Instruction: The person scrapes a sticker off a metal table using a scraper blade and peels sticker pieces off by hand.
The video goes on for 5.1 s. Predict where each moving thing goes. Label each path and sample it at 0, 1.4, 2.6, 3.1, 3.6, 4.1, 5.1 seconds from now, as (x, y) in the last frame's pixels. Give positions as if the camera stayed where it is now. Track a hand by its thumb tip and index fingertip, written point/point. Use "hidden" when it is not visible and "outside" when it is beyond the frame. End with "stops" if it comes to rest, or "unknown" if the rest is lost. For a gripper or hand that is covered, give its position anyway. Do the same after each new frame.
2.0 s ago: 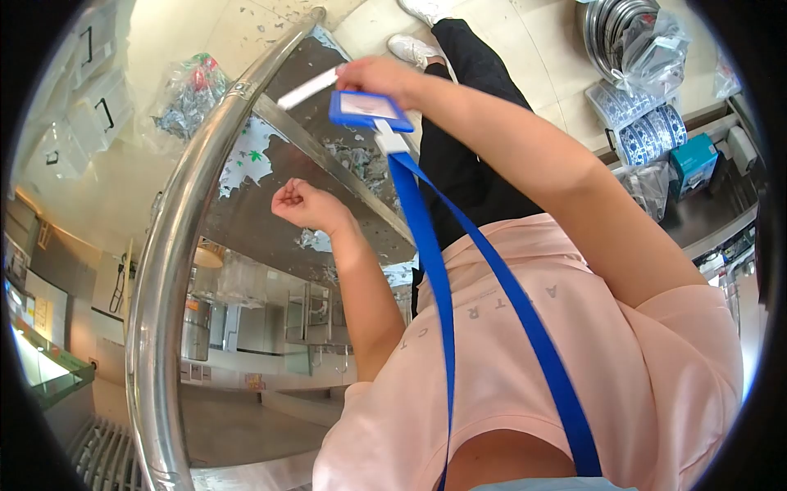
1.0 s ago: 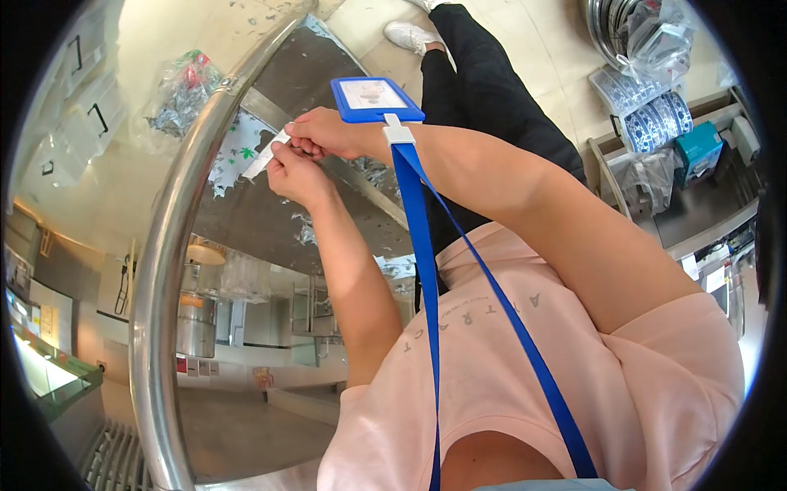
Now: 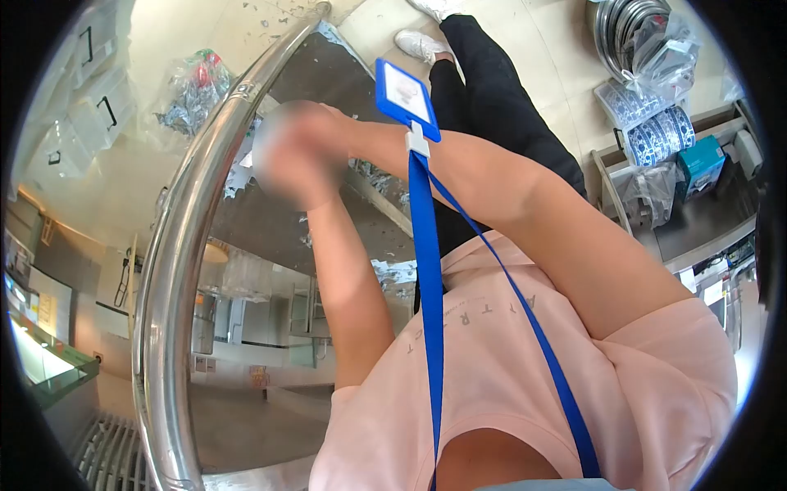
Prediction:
flat metal scraper blade: hidden hidden (295, 174) (283, 170) (279, 163) (278, 163) (265, 155)
left hand: (290, 135)/(302, 143) (296, 133)/(304, 126) (298, 171)/(316, 172) (283, 168)/(293, 167) (283, 162)/(292, 161) (285, 157)/(293, 151) (275, 146)/(283, 136)
right hand: (291, 124)/(293, 139) (290, 125)/(292, 139) (312, 153)/(321, 165) (304, 154)/(312, 161) (301, 148)/(310, 153) (301, 148)/(306, 154) (277, 132)/(286, 137)

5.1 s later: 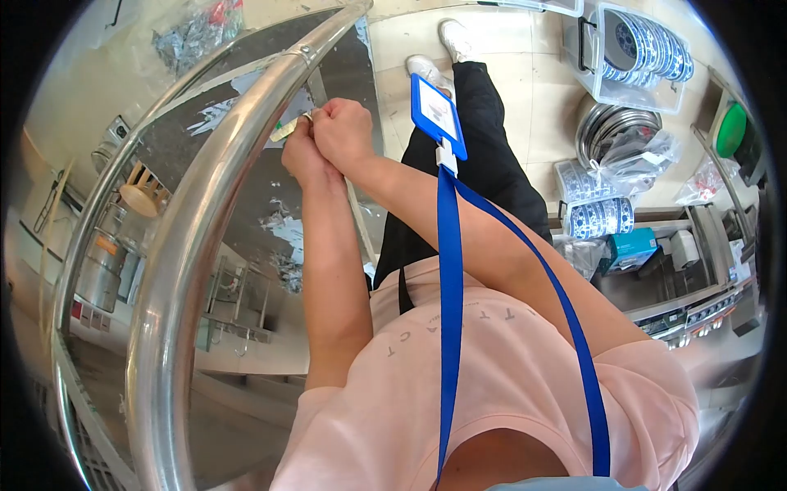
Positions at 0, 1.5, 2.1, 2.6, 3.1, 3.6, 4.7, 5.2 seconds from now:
flat metal scraper blade: (290, 126) (309, 140) (301, 128) (300, 124) (319, 121) (339, 119) (594, 113) (591, 121)
left hand: (302, 121)/(314, 115) (314, 131)/(327, 125) (308, 112)/(316, 92) (305, 110)/(310, 94) (304, 105)/(310, 79) (300, 119)/(284, 119) (296, 103)/(283, 102) (305, 94)/(284, 104)
right hand: (319, 110)/(321, 119) (328, 111)/(334, 118) (315, 108)/(328, 99) (311, 98)/(320, 96) (310, 95)/(322, 88) (355, 90)/(369, 93) (613, 109)/(613, 118) (610, 117)/(611, 127)

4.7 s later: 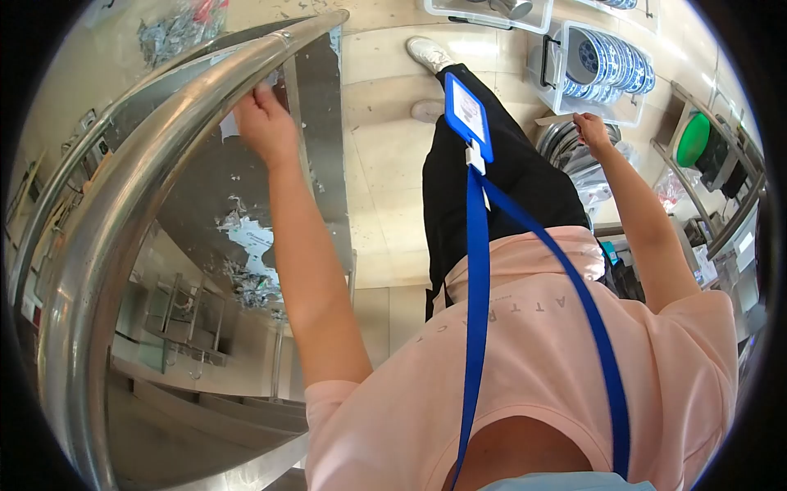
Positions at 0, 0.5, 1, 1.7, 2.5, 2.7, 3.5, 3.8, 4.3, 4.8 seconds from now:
flat metal scraper blade: (555, 119) (552, 127) (553, 133) (547, 136) (548, 138) (548, 138) (550, 139) (547, 139) (445, 70) (283, 104)
left hand: (269, 82)/(257, 81) (280, 75)/(257, 82) (262, 86)/(245, 97) (270, 76)/(245, 85) (261, 77)/(240, 88) (278, 70)/(249, 83) (239, 109)/(221, 119) (254, 119)/(244, 120) (235, 168)/(220, 173) (272, 115)/(293, 113)
right hand: (573, 114)/(574, 123) (571, 121)/(572, 131) (571, 128)/(573, 138) (566, 130)/(567, 140) (565, 132)/(567, 142) (565, 132)/(567, 142) (567, 134)/(569, 142) (564, 133)/(566, 141) (474, 65)/(472, 74) (298, 77)/(311, 87)

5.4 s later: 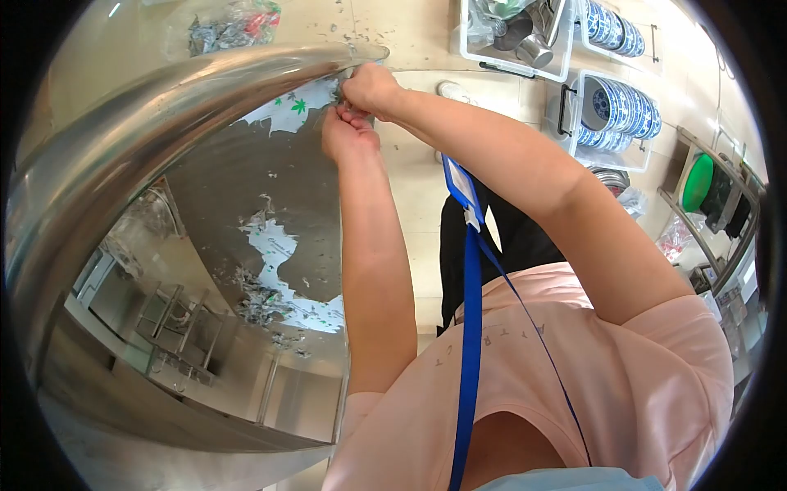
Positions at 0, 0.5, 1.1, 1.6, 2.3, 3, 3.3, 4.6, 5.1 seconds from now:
flat metal scraper blade: (337, 98) (334, 95) (330, 95) (404, 91) (493, 97) (576, 178) (576, 178) (577, 182) (583, 168)
left hand: (329, 109)/(337, 111) (330, 104)/(336, 104) (328, 104)/(333, 105) (327, 102)/(333, 105) (341, 80)/(328, 76) (336, 83)/(320, 79) (332, 84)/(314, 78) (333, 83)/(303, 81) (323, 81)/(302, 81)
right hand: (345, 89)/(351, 100) (343, 88)/(348, 94) (342, 87)/(344, 93) (339, 86)/(344, 93) (514, 86)/(512, 100) (589, 163)/(588, 174) (592, 169)/(590, 181) (591, 172)/(590, 183) (596, 156)/(596, 168)

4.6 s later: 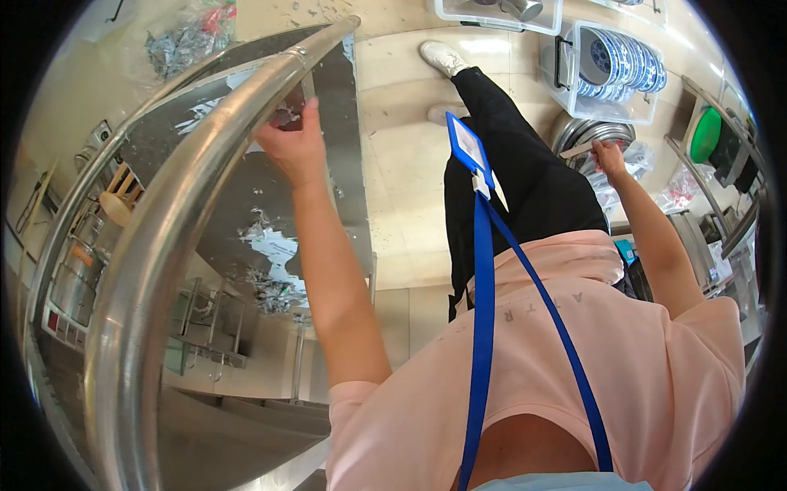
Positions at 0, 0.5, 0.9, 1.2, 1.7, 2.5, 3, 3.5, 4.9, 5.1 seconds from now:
flat metal scraper blade: (577, 150) (583, 135) (573, 156) (561, 178) (558, 195) (552, 194) (556, 187) (567, 159) hidden hidden
left hand: (290, 102)/(257, 108) (279, 100)/(257, 104) (270, 107)/(245, 115) (297, 93)/(262, 94) (268, 107)/(242, 110) (266, 109)/(242, 117) (182, 195)/(182, 201) (208, 228)/(204, 227) (237, 224)/(243, 212) (259, 218)/(265, 207)
right hand: (593, 139)/(592, 151) (597, 123)/(598, 135) (589, 147)/(588, 159) (575, 171)/(573, 181) (572, 189)/(569, 199) (565, 188)/(563, 198) (573, 181)/(570, 192) (585, 156)/(583, 169) unknown

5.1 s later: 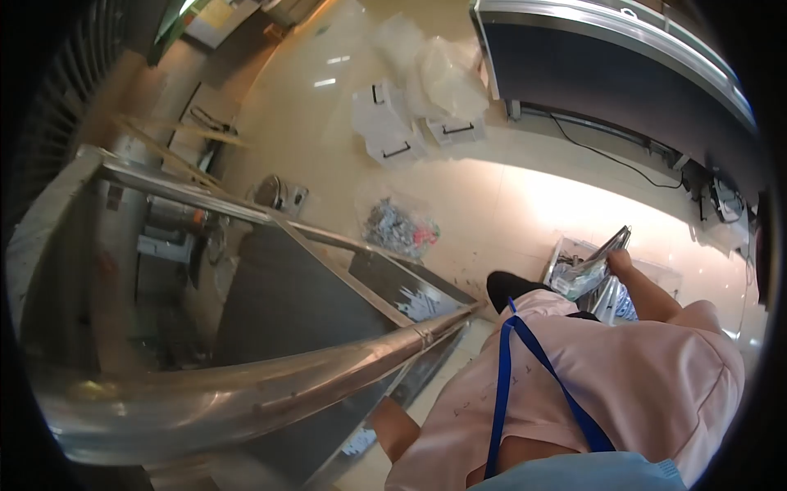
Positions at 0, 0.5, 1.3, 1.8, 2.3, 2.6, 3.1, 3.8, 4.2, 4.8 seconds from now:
flat metal scraper blade: hidden (533, 130) (389, 180) (395, 241) (435, 291) (442, 296) (445, 298) (447, 299) stops
left hand: (405, 354)/(410, 353) (476, 372)/(480, 371) (500, 294)/(500, 295) (471, 260)/(472, 262) (445, 277)/(442, 275) (442, 296)/(434, 292) (443, 300)/(434, 297) stops
right hand: (604, 252)/(605, 259) (538, 120)/(542, 127) (382, 169)/(390, 169) (381, 239)/(387, 233) (424, 290)/(428, 284) (431, 299)/(433, 293) (434, 304)/(436, 298) stops

